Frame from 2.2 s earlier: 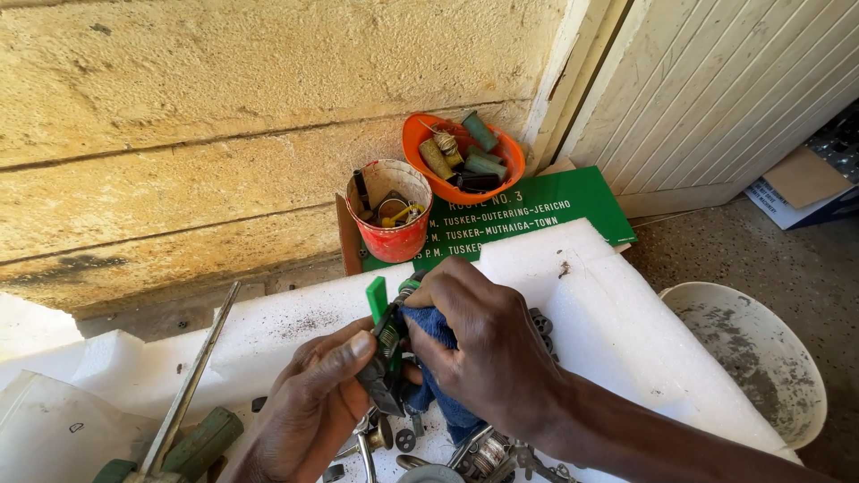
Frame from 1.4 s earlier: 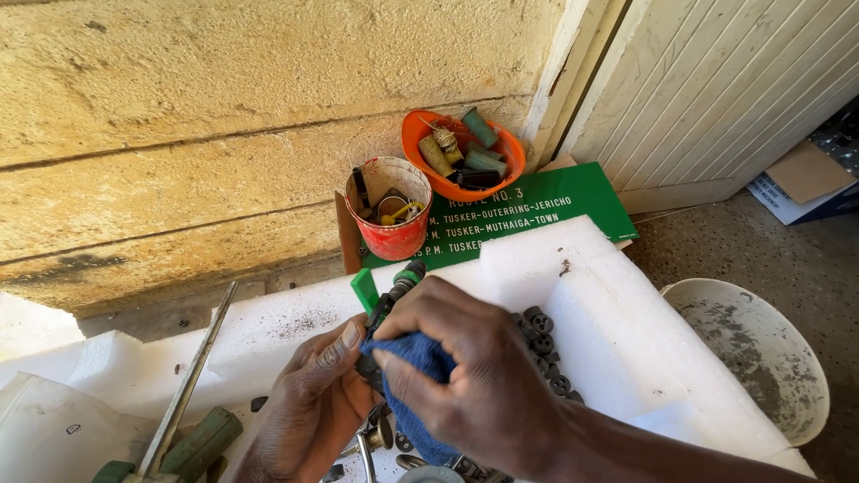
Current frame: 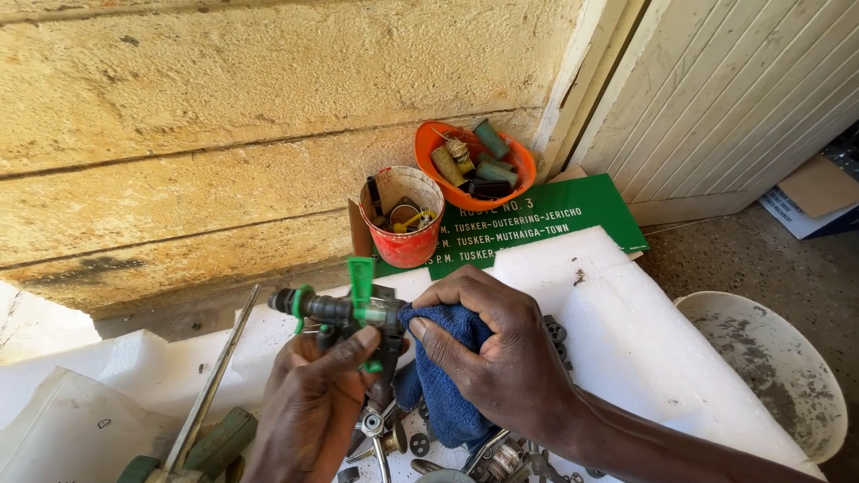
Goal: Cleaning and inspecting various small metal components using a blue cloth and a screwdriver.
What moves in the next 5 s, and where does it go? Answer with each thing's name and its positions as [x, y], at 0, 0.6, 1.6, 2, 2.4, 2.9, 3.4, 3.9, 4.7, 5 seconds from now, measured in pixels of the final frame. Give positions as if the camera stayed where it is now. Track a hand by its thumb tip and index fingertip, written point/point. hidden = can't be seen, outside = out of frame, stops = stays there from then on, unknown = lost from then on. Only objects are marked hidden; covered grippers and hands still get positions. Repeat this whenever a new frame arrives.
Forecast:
green and black plastic impact sprinkler head: [349, 315] [362, 327] [367, 336] [370, 340] [358, 339] [359, 313] [345, 322] [350, 329] [351, 328] [342, 327]
blue cloth: [446, 373] [455, 372] [462, 372] [458, 372] [470, 365] [449, 373] [398, 365] [387, 392] [386, 399] [392, 391]
left hand: [379, 332]/[366, 321] [400, 343]/[364, 323] [409, 354]/[376, 328] [407, 357]/[382, 328] [399, 361]/[371, 333] [379, 327]/[344, 352] [351, 319]/[357, 322] [346, 316]/[356, 324] [343, 314]/[354, 316] [330, 319]/[365, 325]
right hand: [413, 322]/[412, 307] [425, 309]/[425, 296] [423, 323]/[432, 314] [423, 325]/[439, 321] [447, 291]/[457, 296] [415, 327]/[421, 308] [397, 389]/[383, 353] [390, 407]/[374, 377] [380, 407]/[364, 382] [361, 428]/[358, 404]

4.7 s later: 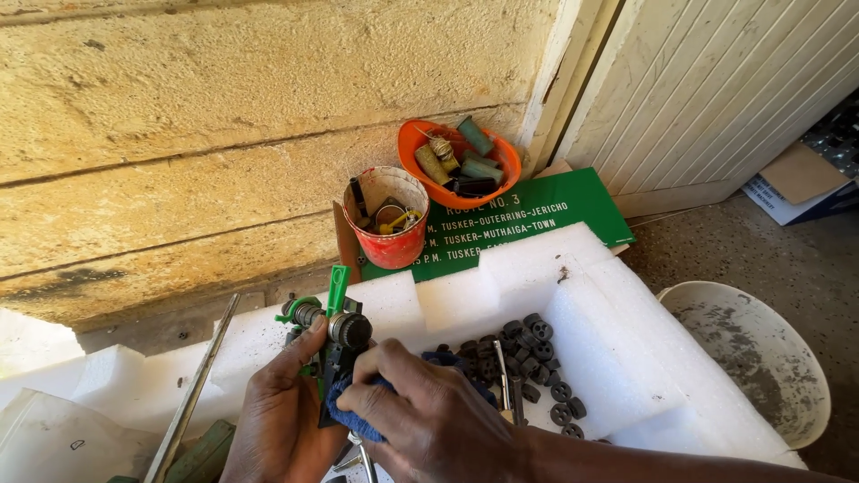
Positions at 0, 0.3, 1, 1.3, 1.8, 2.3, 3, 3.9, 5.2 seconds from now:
green and black plastic impact sprinkler head: [331, 335] [324, 334] [323, 333] [317, 330] [354, 345] [372, 357] [375, 354] [359, 349] [360, 402]
blue cloth: [365, 409] [371, 401] [372, 391] [371, 386] [466, 337] [439, 376] [422, 373] [376, 378] [434, 441]
left hand: [323, 322]/[335, 323] [311, 327]/[347, 331] [312, 320]/[346, 324] [309, 319]/[318, 330] [382, 367]/[373, 319] [416, 376]/[406, 361] [398, 387]/[392, 363] [360, 382]/[356, 328] [342, 322]/[345, 395]
right hand: [360, 418]/[341, 393] [338, 441]/[337, 416] [353, 406]/[340, 398] [379, 401]/[358, 394] [455, 252]/[446, 240] [397, 357]/[390, 343] [416, 372]/[405, 344] [359, 388]/[350, 348] [377, 423]/[367, 415]

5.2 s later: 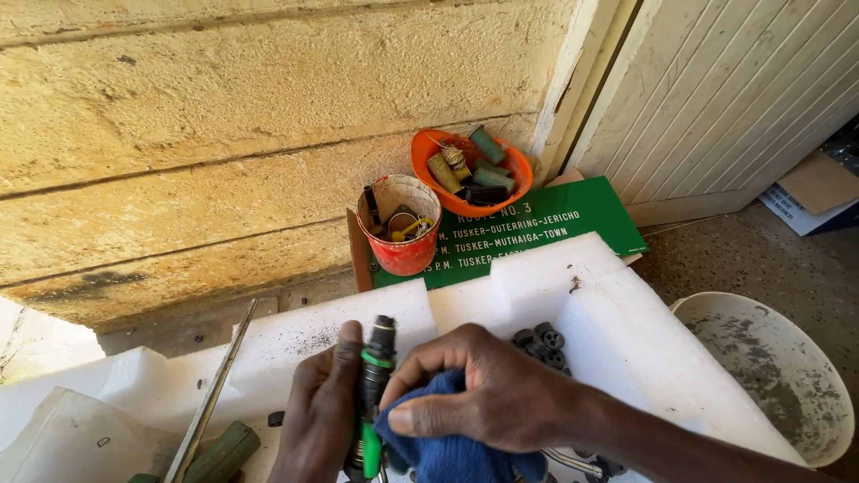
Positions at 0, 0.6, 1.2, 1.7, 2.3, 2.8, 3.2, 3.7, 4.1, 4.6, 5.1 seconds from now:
green and black plastic impact sprinkler head: [373, 402] [337, 410] [340, 408] [348, 405] [371, 409] [390, 427] [373, 405] [351, 402] [360, 397] [388, 369] [396, 389]
blue cloth: [446, 440] [415, 419] [402, 418] [410, 420] [429, 430] [441, 431] [423, 423] [406, 416] [411, 411] [453, 410] [486, 358]
left hand: [357, 324]/[359, 395] [342, 346]/[367, 350] [360, 371]/[367, 337] [374, 399]/[374, 347] [333, 346]/[365, 381] [355, 368]/[373, 399] [334, 345]/[369, 374] [322, 334]/[332, 386] [325, 332]/[328, 387] [387, 349]/[391, 332] [415, 383]/[410, 359]
right hand: [391, 421]/[381, 414] [371, 392]/[361, 379] [368, 415]/[352, 374] [375, 393]/[381, 377] [376, 377]/[372, 389] [382, 391]/[365, 403] [372, 386]/[375, 383] [369, 401]/[356, 389] [360, 410]/[362, 396] [395, 347]/[401, 338] [453, 264]/[460, 270]

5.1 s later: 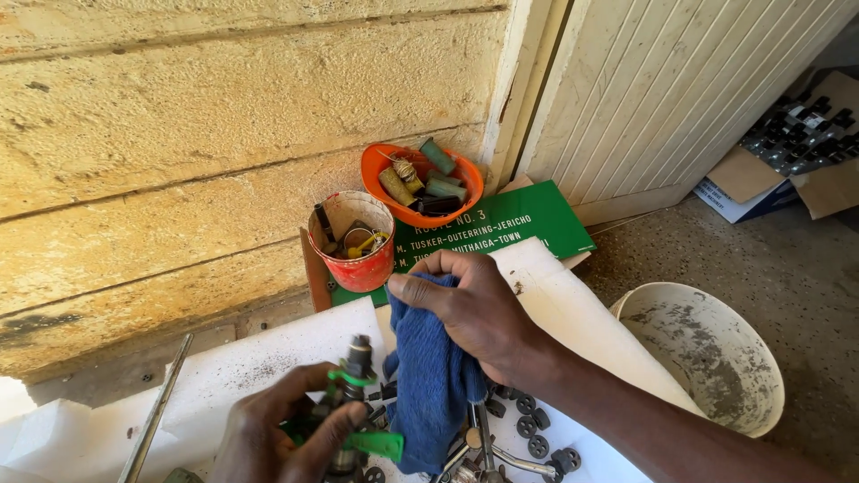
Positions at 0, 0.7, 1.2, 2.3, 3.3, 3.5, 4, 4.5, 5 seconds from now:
green and black plastic impact sprinkler head: [345, 416] [322, 441] [329, 437] [285, 349] [302, 348] [305, 358] [302, 373] [290, 390] [288, 395]
blue cloth: [429, 376] [380, 433] [392, 426] [394, 366] [397, 385] [393, 388] [405, 399] [398, 420] [399, 427]
left hand: [364, 408]/[359, 383] [365, 432]/[377, 436] [361, 426]/[366, 407] [282, 360]/[289, 346] [278, 376]/[246, 315] [224, 343]/[259, 343] [275, 373]/[289, 335] [258, 365]/[270, 345] [255, 366]/[270, 345]
right hand: [390, 284]/[399, 289] [334, 393]/[351, 386] [343, 387]/[352, 382] [405, 279]/[395, 257] [374, 320]/[371, 315] [370, 332]/[364, 317] [370, 329]/[363, 337] [351, 380]/[351, 377] [349, 377]/[360, 395]

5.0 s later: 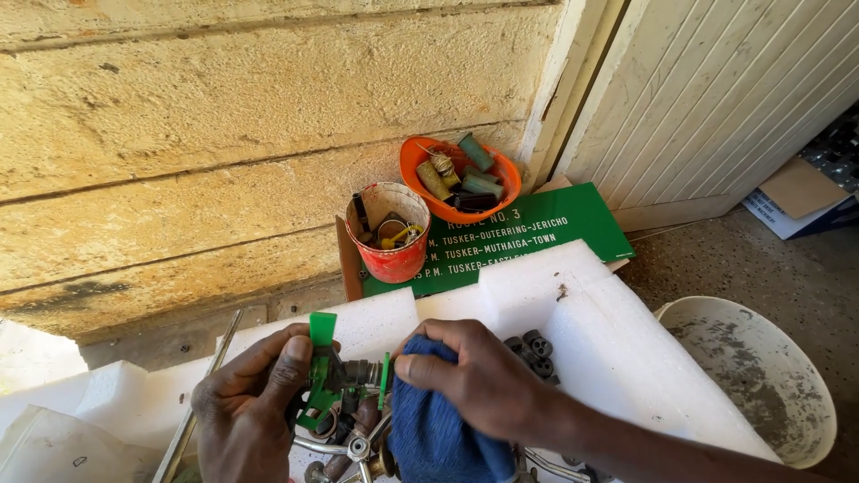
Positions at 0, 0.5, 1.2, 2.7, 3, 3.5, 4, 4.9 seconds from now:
green and black plastic impact sprinkler head: [336, 374] [309, 354] [333, 369] [343, 371] [348, 373] stops
blue cloth: [440, 416] [461, 425] [454, 459] stops
left hand: [306, 344]/[319, 324] [266, 319]/[279, 306] [301, 332]/[312, 316] [316, 332]/[327, 317] [319, 334]/[336, 325] [328, 331]/[347, 333] [330, 334]/[343, 331] [329, 334]/[341, 329]
right hand: [394, 363]/[403, 381] [400, 372]/[422, 408] [392, 370]/[392, 367] [394, 365]/[386, 340] [386, 390]/[382, 359] [391, 390]/[385, 353] [392, 371]/[384, 365] [391, 386]/[382, 361]

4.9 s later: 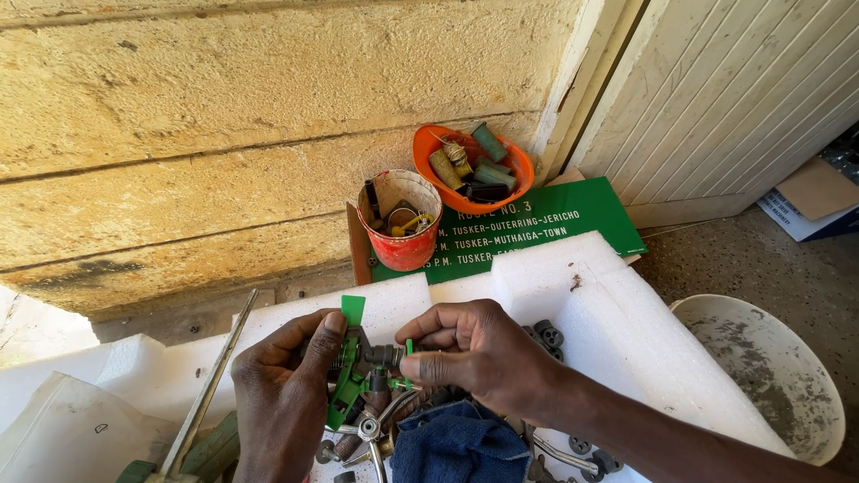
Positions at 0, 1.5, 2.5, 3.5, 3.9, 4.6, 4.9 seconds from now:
green and black plastic impact sprinkler head: [362, 360] [358, 357] [356, 352] [363, 352] [375, 318] [360, 292] [308, 270]
left hand: [340, 318]/[352, 313] [334, 320]/[340, 315] [331, 311]/[337, 307] [331, 315]/[342, 306] [351, 268]/[360, 269] [346, 246]/[360, 250] [275, 227]/[292, 230]
right hand: [402, 370]/[392, 346] [401, 349]/[394, 351] [396, 361]/[390, 332] [406, 343]/[398, 343] [417, 321]/[409, 303] [399, 288]/[398, 280] [349, 261]/[351, 258]

